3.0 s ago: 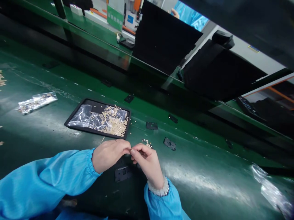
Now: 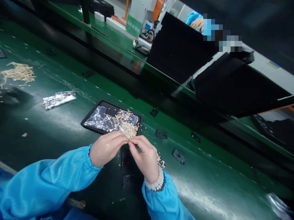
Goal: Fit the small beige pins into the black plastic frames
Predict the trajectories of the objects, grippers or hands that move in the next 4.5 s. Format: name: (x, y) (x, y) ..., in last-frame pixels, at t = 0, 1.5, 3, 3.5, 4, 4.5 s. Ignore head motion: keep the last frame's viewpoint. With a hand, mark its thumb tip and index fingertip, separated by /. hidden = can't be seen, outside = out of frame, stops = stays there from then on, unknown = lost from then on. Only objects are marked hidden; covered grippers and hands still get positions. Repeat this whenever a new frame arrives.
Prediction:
black plastic frame: (127, 159) (126, 165) (130, 152) (131, 151) (130, 153) (131, 150)
small beige pin: (128, 142) (148, 155) (130, 163) (134, 163) (135, 166) (131, 166)
left hand: (125, 140)/(128, 142) (124, 161)/(135, 158) (137, 149)/(131, 150) (133, 146)/(131, 150) (127, 150)/(130, 152) (128, 145)/(129, 146)
right hand: (132, 143)/(127, 143) (148, 155)/(147, 161) (131, 164)/(131, 172) (136, 165)/(132, 169) (138, 169)/(135, 172) (132, 174)/(130, 168)

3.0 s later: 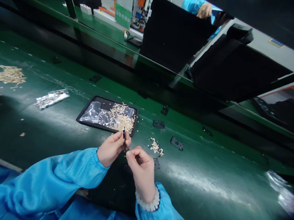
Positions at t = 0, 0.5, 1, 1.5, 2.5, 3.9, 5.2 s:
black plastic frame: (124, 141) (125, 140) (125, 142) (125, 139) (132, 147) (153, 97) (164, 105)
left hand: (131, 137)/(126, 140) (127, 135)/(126, 139) (121, 139)/(125, 141) (122, 135)/(124, 136) (129, 144)/(132, 148) (138, 143)/(142, 139) (152, 139)/(152, 140)
right hand: (128, 152)/(127, 159) (132, 152)/(128, 157) (134, 156)/(130, 159) (128, 161)/(126, 155) (137, 147)/(135, 152) (155, 104)/(154, 103) (161, 144)/(158, 143)

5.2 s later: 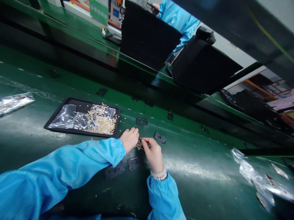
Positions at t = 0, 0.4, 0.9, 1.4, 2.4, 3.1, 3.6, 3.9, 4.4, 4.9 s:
black plastic frame: (149, 103) (149, 103) (149, 103) (149, 103) (149, 103) (149, 103) (149, 103) (149, 103) (168, 106) (168, 110)
small beige pin: hidden hidden hidden (137, 139) (111, 132) (96, 127) (99, 130) (98, 126) (95, 123) (106, 128)
left hand: (136, 136)/(136, 137) (134, 134)/(134, 135) (136, 137)/(135, 139) (134, 137)/(137, 135) (104, 131)/(105, 134) (97, 125)/(98, 129) (95, 129)/(100, 131) (95, 127)/(98, 130) (94, 125)/(95, 126) (104, 129)/(104, 130)
right hand: (144, 140)/(141, 140) (139, 140)/(137, 138) (142, 140)/(139, 139) (138, 141)/(136, 143) (115, 130)/(112, 133) (100, 127)/(96, 128) (102, 130)/(98, 131) (110, 120)/(109, 122) (164, 107)/(164, 105) (170, 111)/(171, 109)

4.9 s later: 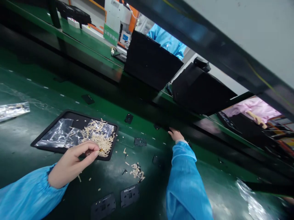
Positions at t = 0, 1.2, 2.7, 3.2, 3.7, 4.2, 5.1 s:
black plastic frame: (168, 129) (61, 198) (48, 200) (50, 198) (52, 196) (48, 202) (69, 198)
small beige pin: (100, 150) (112, 175) (90, 183) (92, 181) (96, 183) (97, 186) hidden
left hand: (97, 152)/(97, 153) (97, 167)/(101, 151) (92, 170)/(94, 156) (91, 166)/(94, 157) (90, 166)/(90, 162) (88, 170)/(89, 164) (101, 167)/(104, 160)
right hand: (169, 130)/(170, 128) (112, 175)/(112, 185) (93, 181)/(89, 191) (94, 182)/(90, 191) (98, 185)/(93, 192) (102, 190)/(95, 191) (102, 184)/(93, 184)

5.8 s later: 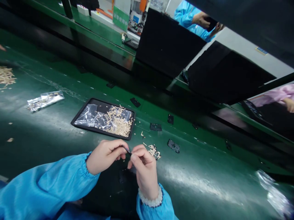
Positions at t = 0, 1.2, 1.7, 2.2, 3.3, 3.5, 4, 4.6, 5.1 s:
black plastic frame: (129, 152) (175, 108) (170, 110) (174, 114) stops
small beige pin: hidden hidden hidden hidden (134, 147) (131, 148) (127, 142) (129, 128) (119, 130)
left hand: (125, 149)/(129, 153) (138, 145)/(139, 143) (144, 145)/(144, 144) (146, 145)/(143, 145) (134, 145)/(132, 148) (128, 147)/(132, 146) (124, 142)/(126, 146) (118, 130)/(116, 134) (117, 130)/(117, 134)
right hand: (132, 155)/(132, 160) (171, 109)/(168, 112) (164, 112)/(165, 110) unknown

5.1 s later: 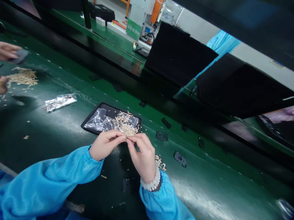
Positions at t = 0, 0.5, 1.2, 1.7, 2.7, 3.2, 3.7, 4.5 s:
black plastic frame: (166, 123) (166, 123) (171, 125) (136, 144) (125, 150) stops
small beige pin: (127, 138) (128, 141) (128, 136) (136, 147) (124, 159) (124, 159) (124, 160) (123, 161)
left hand: (125, 137)/(125, 141) (124, 139)/(127, 142) (128, 137)/(127, 138) (135, 143)/(135, 148) (127, 142)/(129, 131) (127, 142)/(128, 131) (126, 142)/(127, 131) (126, 145)/(127, 133)
right hand: (130, 141)/(127, 140) (133, 139)/(130, 142) (171, 121)/(172, 120) (140, 145)/(136, 144) (128, 157)/(127, 165) (127, 158)/(127, 165) (127, 158)/(127, 168) (126, 159)/(126, 170)

